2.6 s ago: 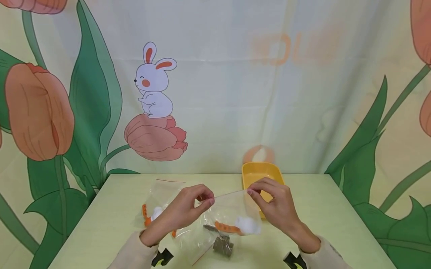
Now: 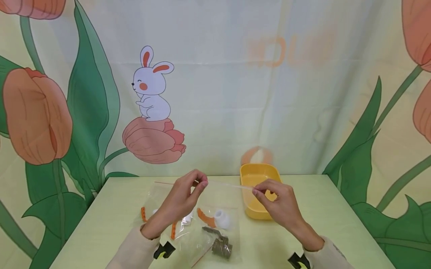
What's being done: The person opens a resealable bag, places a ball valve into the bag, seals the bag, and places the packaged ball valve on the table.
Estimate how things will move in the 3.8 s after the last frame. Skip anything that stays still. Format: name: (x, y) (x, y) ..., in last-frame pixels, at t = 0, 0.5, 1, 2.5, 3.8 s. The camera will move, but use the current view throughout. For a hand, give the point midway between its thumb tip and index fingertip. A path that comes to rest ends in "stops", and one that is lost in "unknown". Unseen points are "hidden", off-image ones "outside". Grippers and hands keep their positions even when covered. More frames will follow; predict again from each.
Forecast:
clear resealable bag with white, orange-handled ball valve: (220, 209) (216, 208) (210, 204) (213, 177) hidden
left hand: (203, 179) (206, 178) (204, 173) (212, 149) unknown

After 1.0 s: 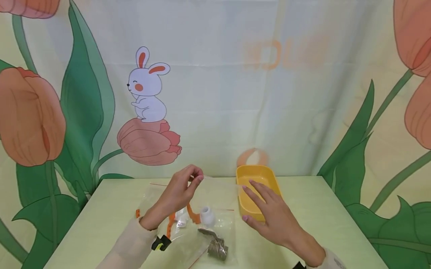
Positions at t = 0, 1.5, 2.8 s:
clear resealable bag with white, orange-handled ball valve: (206, 205) (209, 178) hidden
left hand: (200, 174) (208, 151) unknown

